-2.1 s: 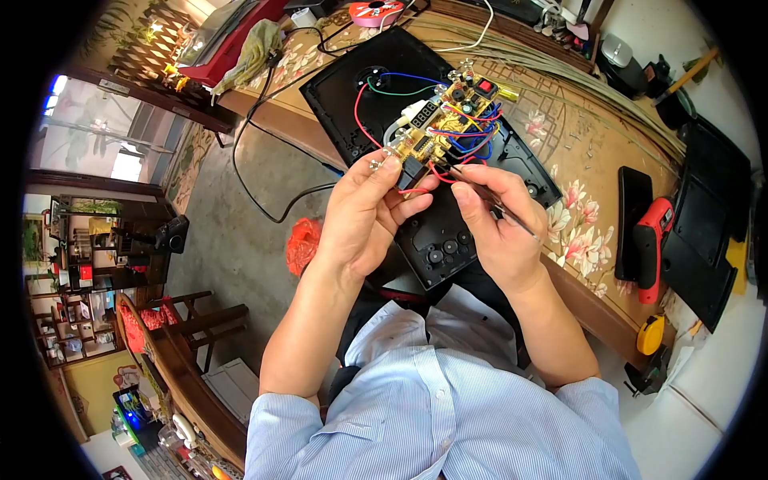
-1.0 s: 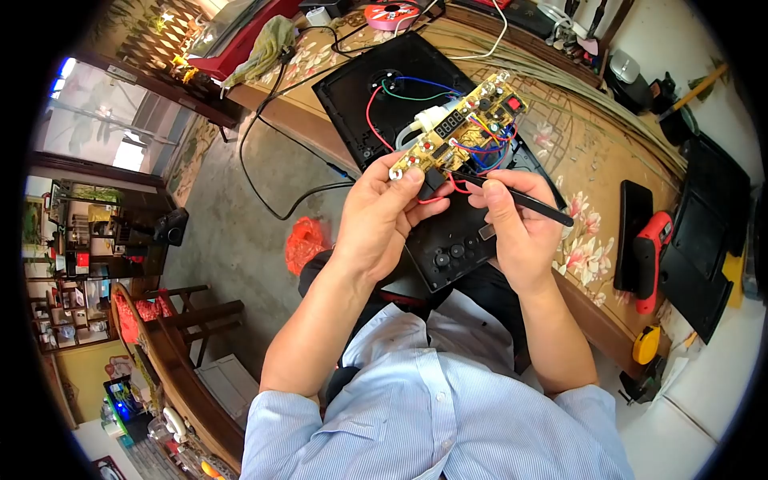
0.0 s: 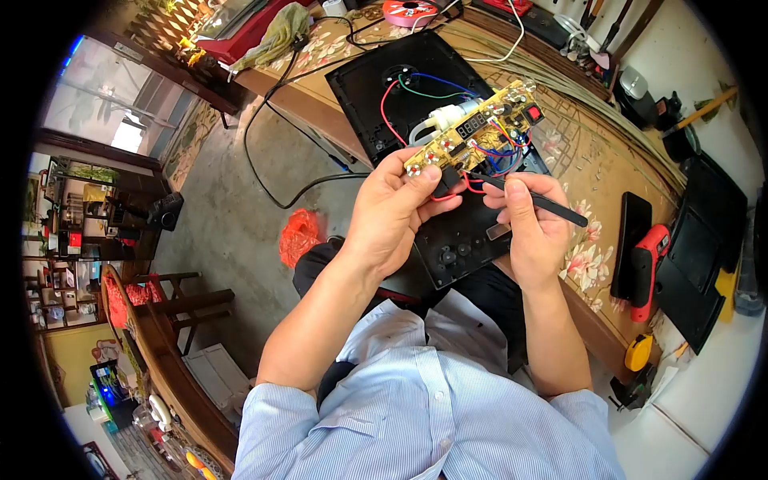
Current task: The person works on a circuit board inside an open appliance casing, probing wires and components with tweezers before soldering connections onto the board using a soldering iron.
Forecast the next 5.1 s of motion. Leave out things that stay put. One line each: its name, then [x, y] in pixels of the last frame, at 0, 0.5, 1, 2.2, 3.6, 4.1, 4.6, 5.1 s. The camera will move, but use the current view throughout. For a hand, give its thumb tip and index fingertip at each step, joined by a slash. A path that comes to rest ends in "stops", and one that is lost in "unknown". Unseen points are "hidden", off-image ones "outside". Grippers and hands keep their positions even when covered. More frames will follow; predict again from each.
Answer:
black tweezers: [530, 198] [530, 199] [526, 209] [482, 228] [494, 222] [496, 229] [493, 228] [488, 225]
right hand: [514, 185]/[511, 178] [512, 188]/[510, 180] [503, 200]/[510, 187] [465, 217]/[470, 202] [474, 206]/[485, 194] [472, 209]/[485, 195] [472, 211]/[485, 199] [467, 212]/[478, 197]

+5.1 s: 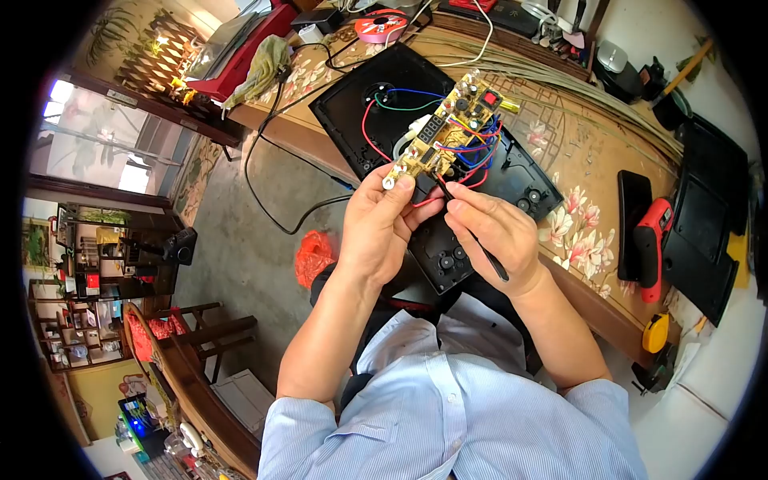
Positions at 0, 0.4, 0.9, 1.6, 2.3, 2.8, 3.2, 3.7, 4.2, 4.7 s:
black tweezers: [472, 228] [469, 226] [495, 218] [494, 213] [498, 214] [499, 215] [498, 213] [496, 218] [496, 217] [489, 229]
left hand: [405, 175]/[413, 164] [404, 174]/[412, 164] [403, 175]/[411, 164] [405, 175]/[413, 164] [407, 176]/[412, 164] [410, 178]/[411, 165] [411, 177]/[413, 165] [413, 178]/[415, 166] [429, 182]/[417, 163] [438, 169]/[414, 161]
right hand: [452, 218]/[456, 203] [453, 221]/[453, 206] [466, 212]/[475, 195] [464, 205]/[475, 184] [470, 204]/[477, 185] [471, 205]/[478, 187] [470, 204]/[477, 187] [468, 207]/[475, 190] [466, 206]/[474, 189] [462, 212]/[469, 197]

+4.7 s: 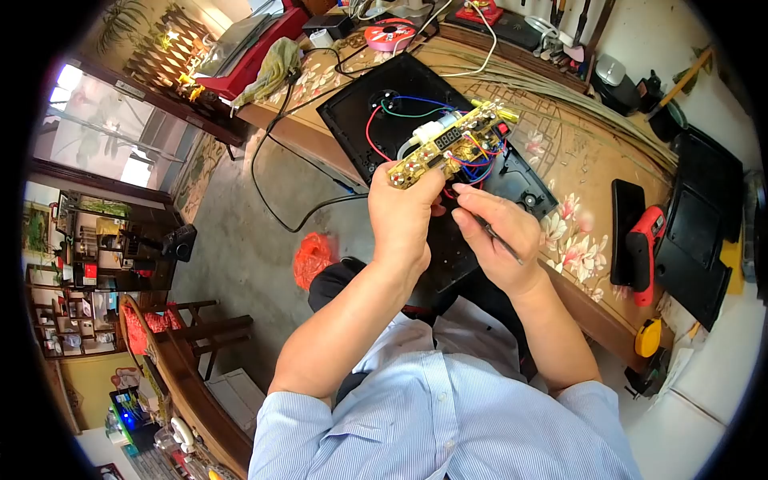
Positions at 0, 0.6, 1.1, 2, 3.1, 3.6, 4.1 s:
circuit board with display: [446, 145] [456, 150] [456, 156] [462, 156] stops
black tweezers: [486, 228] [495, 179] [476, 177] [478, 168] [467, 163] stops
left hand: [440, 172]/[418, 164] [438, 180]/[426, 172] [437, 191]/[428, 171] [446, 196]/[433, 174] [449, 195]/[436, 176] stops
right hand: [461, 212]/[468, 198] [479, 181]/[484, 166] [457, 181]/[476, 170] [463, 181]/[482, 166] [466, 179]/[488, 169] stops

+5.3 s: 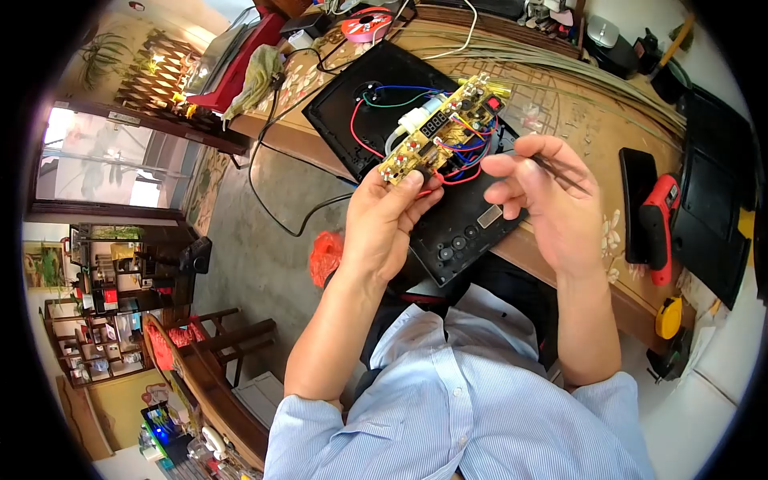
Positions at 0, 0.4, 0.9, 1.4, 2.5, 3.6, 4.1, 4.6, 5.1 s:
circuit board with display: [439, 132] [437, 133] [446, 138] [444, 137] [448, 140] [440, 133] [436, 131] [441, 134] [486, 201]
black tweezers: [552, 170] [494, 180] [485, 204] [487, 200] [485, 204] [496, 204] [506, 197] [557, 200] [564, 152]
left hand: [415, 172]/[418, 159] [414, 172]/[420, 158] [429, 179]/[427, 158] [429, 179]/[428, 159] [435, 181]/[432, 163] [416, 174]/[423, 159] [399, 170]/[414, 163] [415, 175]/[419, 159] [443, 233]/[462, 213]
right hand: [528, 166]/[506, 143] [457, 180]/[459, 161] [449, 189]/[458, 175] [449, 186]/[457, 175] [450, 185]/[456, 174] [454, 182]/[462, 173] [462, 177]/[472, 165] [506, 180]/[502, 170] [553, 155]/[546, 167]

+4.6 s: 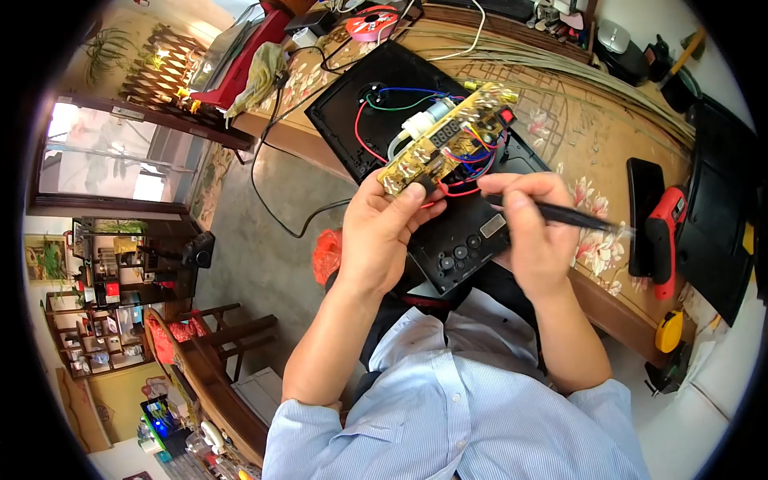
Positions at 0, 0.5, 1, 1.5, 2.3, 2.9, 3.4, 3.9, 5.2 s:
circuit board with display: [445, 142] [490, 211] [493, 215] [489, 215] [488, 215] [485, 214] [485, 214] [484, 215] [493, 215]
black tweezers: [562, 215] [572, 163] [570, 163] [569, 162] [565, 174] [564, 189] stops
left hand: [416, 184]/[422, 167] [445, 242]/[464, 224] [442, 248]/[453, 231] [450, 267]/[444, 225] [459, 262]/[438, 218] [454, 263]/[444, 215] [454, 261]/[446, 224] [454, 263]/[431, 231] unknown
right hand: [510, 192]/[507, 182] [560, 166]/[552, 177] [550, 176]/[542, 168] [551, 175]/[542, 167] [542, 185]/[542, 175] [541, 197]/[549, 180] [543, 198]/[550, 182] [555, 189]/[558, 177] [551, 191]/[548, 185]

